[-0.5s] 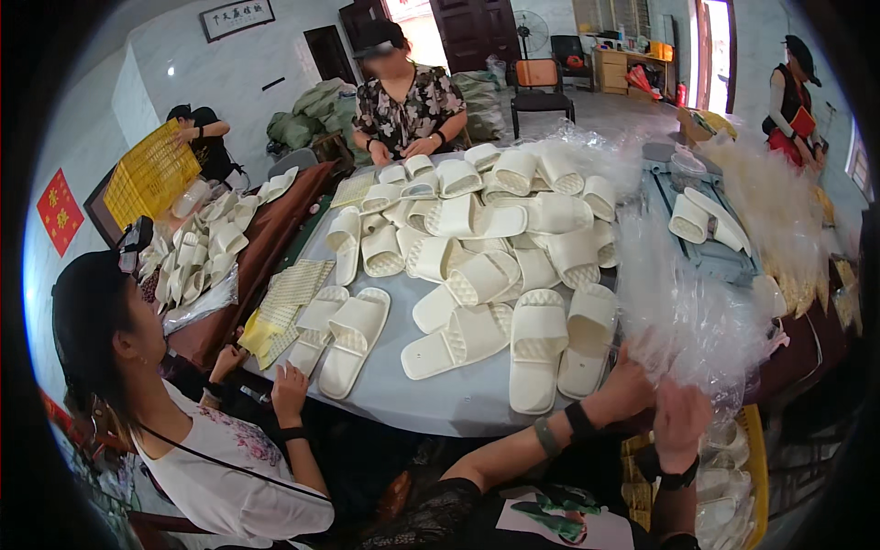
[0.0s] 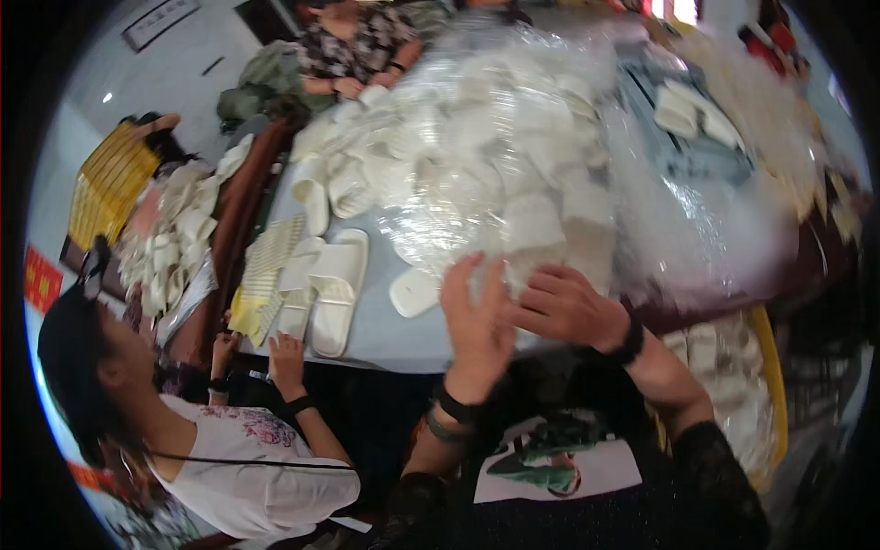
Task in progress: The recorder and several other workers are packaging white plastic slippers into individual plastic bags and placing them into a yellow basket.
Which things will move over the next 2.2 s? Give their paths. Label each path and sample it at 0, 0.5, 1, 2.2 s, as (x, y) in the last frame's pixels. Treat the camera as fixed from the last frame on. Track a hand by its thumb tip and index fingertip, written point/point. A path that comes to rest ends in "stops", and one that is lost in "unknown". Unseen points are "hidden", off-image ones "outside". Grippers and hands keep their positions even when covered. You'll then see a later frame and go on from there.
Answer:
clear plastic bag: (470, 172) (381, 234) (411, 268) (463, 244)
pair of white slippers: (561, 241) (557, 256) (570, 254) (546, 317)
left hand: (503, 308)/(499, 261) (402, 291)/(401, 255) (418, 288)/(420, 254) (511, 337)/(535, 289)
right hand: (527, 313)/(507, 303) (551, 270)/(579, 226) (583, 246)/(576, 232) (555, 322)/(534, 289)

